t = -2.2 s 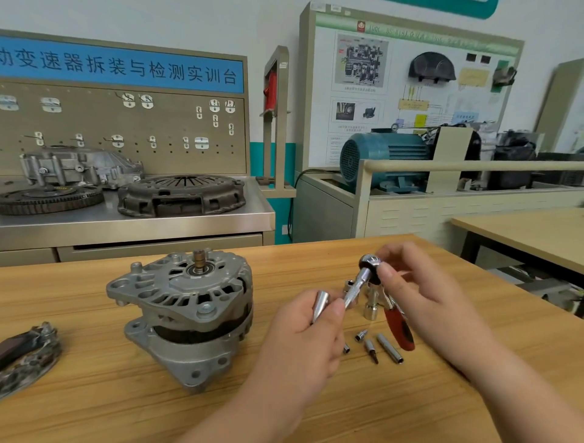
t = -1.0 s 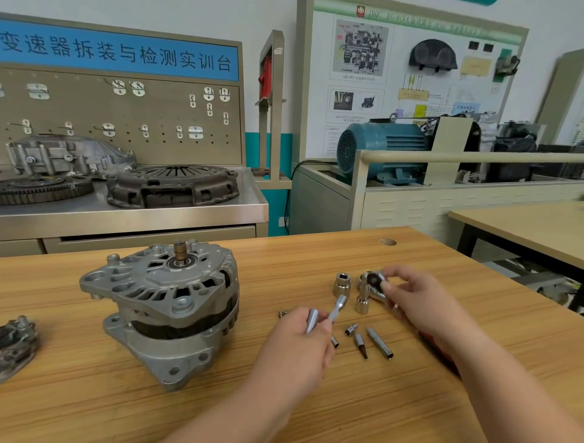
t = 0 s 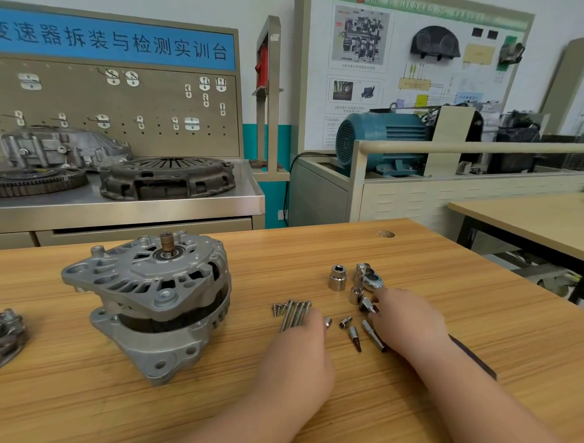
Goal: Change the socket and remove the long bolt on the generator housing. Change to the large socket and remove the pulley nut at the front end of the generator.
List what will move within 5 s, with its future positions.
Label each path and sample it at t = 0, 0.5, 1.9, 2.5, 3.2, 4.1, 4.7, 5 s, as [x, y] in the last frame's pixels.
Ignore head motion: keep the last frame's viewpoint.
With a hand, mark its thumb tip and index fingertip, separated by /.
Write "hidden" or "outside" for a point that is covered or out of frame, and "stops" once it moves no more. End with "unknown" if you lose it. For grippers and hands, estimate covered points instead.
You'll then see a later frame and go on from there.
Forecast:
small red-handled ratchet: [368, 305] hidden hidden [357, 332] stops
long thin extension bar: [328, 322] hidden [328, 339] stops
generator (alternator): [157, 301] [157, 301] [178, 301] [183, 303] [181, 306] [222, 292] [197, 305] [174, 287]
left hand: [320, 336]/[324, 333] [333, 319]/[326, 293] [198, 256]/[165, 226] [142, 308]/[147, 273] [145, 270]/[142, 270] [144, 301]/[152, 280] [122, 312]/[135, 302] [26, 259]/[75, 268]
right hand: [378, 303]/[372, 297] [352, 296]/[341, 289] [265, 302]/[275, 253] [138, 354]/[142, 369] [201, 286]/[197, 331] [222, 323]/[238, 299] [194, 353]/[218, 301] [175, 319]/[190, 278]

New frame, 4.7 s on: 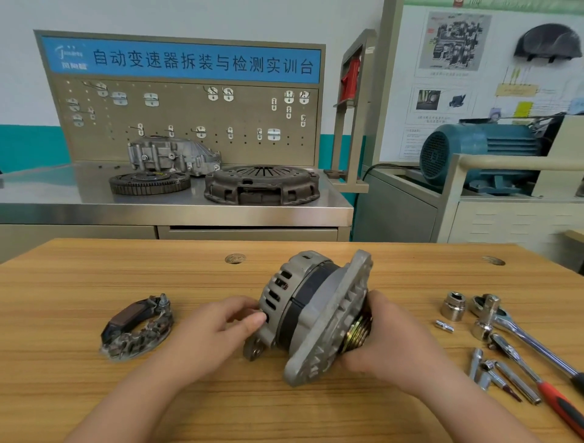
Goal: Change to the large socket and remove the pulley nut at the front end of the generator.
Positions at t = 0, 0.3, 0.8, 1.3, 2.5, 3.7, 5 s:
generator (alternator): [312, 313] [296, 294] [262, 284] [279, 295] [269, 314] [258, 305] [258, 305]
large black-handled ratchet: [558, 362] [558, 362] [558, 362] [558, 362] [558, 362] [556, 372] outside
short thick extension bar: [486, 317] [486, 317] [486, 317] [486, 317] [486, 317] [486, 317] [488, 275]
left hand: [267, 313]/[271, 304] [214, 257]/[232, 268] [220, 266]/[222, 250] [246, 294]/[241, 290] [251, 295]/[231, 252] [479, 337]/[476, 318] [481, 242]/[505, 256]
right hand: [332, 365]/[348, 315] [316, 328]/[325, 289] [241, 240]/[260, 231] [264, 260]/[278, 240] [274, 279]/[271, 241] [518, 348]/[526, 343] outside

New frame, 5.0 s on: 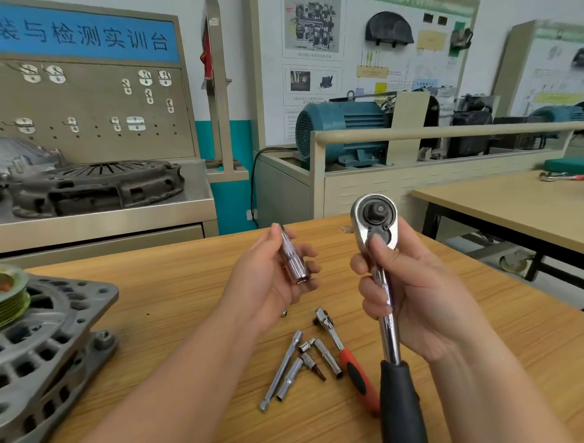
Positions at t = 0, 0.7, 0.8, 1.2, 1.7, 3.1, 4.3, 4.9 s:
large black-handled ratchet: [391, 343] [348, 363] [347, 362] [358, 364] [358, 365] [353, 356] [337, 382] [324, 394]
short thick extension bar: [292, 256] [290, 234] [287, 237] [300, 248] [299, 244] [332, 249] [309, 257] [295, 277]
large chrome socket: hidden hidden hidden hidden hidden [289, 285] [267, 244] [267, 270]
left hand: [278, 222]/[300, 233] [273, 218]/[289, 215] [275, 221]/[291, 217] [292, 230]/[291, 221] [293, 223]/[300, 215] [303, 296]/[286, 283] [260, 258]/[259, 257] [259, 283]/[258, 278]
right hand: [367, 241]/[353, 216] [346, 245]/[311, 247] [342, 249]/[307, 246] [355, 244]/[338, 238] [364, 238]/[350, 241] [362, 244]/[352, 261] [329, 258]/[326, 271] [306, 277]/[309, 287]

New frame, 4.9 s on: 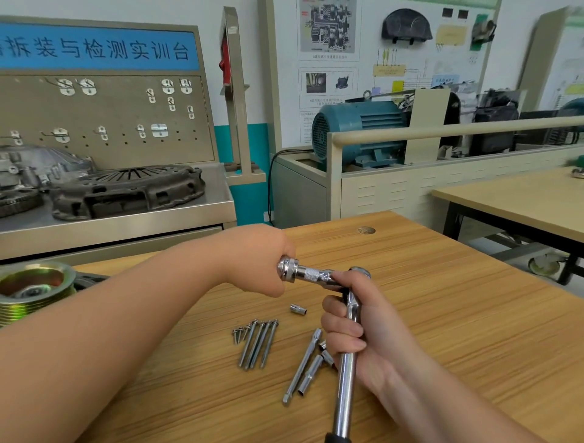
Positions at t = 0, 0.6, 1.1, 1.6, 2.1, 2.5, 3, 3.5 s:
generator (alternator): [35, 297] [35, 297] [30, 368] [30, 378] outside outside outside outside
large black-handled ratchet: [346, 388] [264, 335] [174, 313] [173, 269] [70, 187] [198, 227] [42, 189] [50, 186]
short thick extension bar: [315, 276] [191, 221] [54, 230] [44, 239] [35, 236] [37, 221] [40, 234] [40, 232]
large chrome socket: [287, 269] [156, 234] [15, 267] [20, 281] [17, 283] [30, 289] [25, 292] [23, 300]
left hand: [280, 281]/[279, 276] [161, 237]/[176, 237] [17, 285]/[53, 274] [5, 304]/[44, 282] outside/[33, 238] [82, 249]/[97, 234] [93, 253]/[81, 262] [96, 246]/[46, 279]
right hand: [327, 275]/[329, 286] [189, 197]/[208, 203] [39, 196]/[73, 206] [12, 205]/[57, 221] outside/[44, 212] outside/[24, 198] outside/[43, 211] outside/[44, 182]

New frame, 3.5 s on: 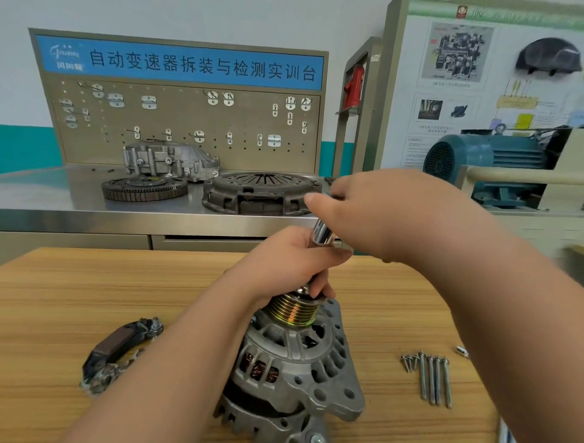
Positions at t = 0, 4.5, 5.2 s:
generator (alternator): [287, 370] [300, 354] [298, 352]
large black-handled ratchet: [336, 199] hidden [262, 166]
left hand: [347, 254]/[332, 278] [323, 262]/[323, 270] [336, 249]/[320, 284]
right hand: [311, 174]/[319, 193] [293, 194]/[313, 207] [286, 194]/[264, 208]

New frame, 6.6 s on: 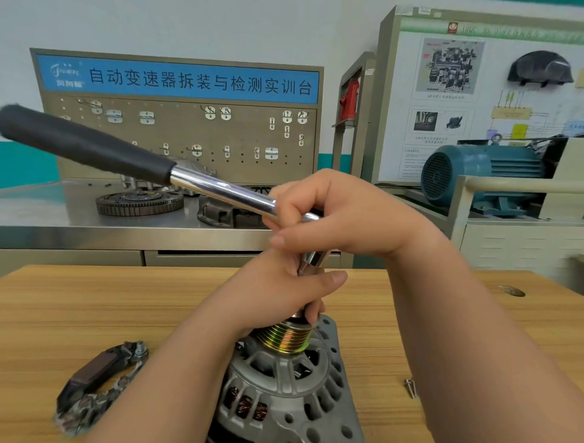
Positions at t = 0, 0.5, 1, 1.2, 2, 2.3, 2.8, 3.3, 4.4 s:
large black-handled ratchet: [187, 178] [264, 184] [278, 181] [282, 183] [283, 184] [150, 203] [286, 190] [188, 180] hidden
left hand: [346, 272]/[322, 288] [338, 279]/[328, 300] [313, 278]/[314, 301] [325, 278]/[322, 300] [307, 279]/[311, 304] [346, 266]/[331, 283] [306, 280]/[308, 303] [328, 270]/[332, 286] [310, 271]/[313, 292]
right hand: [268, 240]/[302, 245] [257, 223]/[291, 230] [270, 205]/[280, 218] [278, 202]/[283, 212] [294, 211]/[275, 200] [274, 240]/[228, 183] [294, 198]/[290, 196] [264, 208]/[238, 208] [296, 212]/[297, 222]

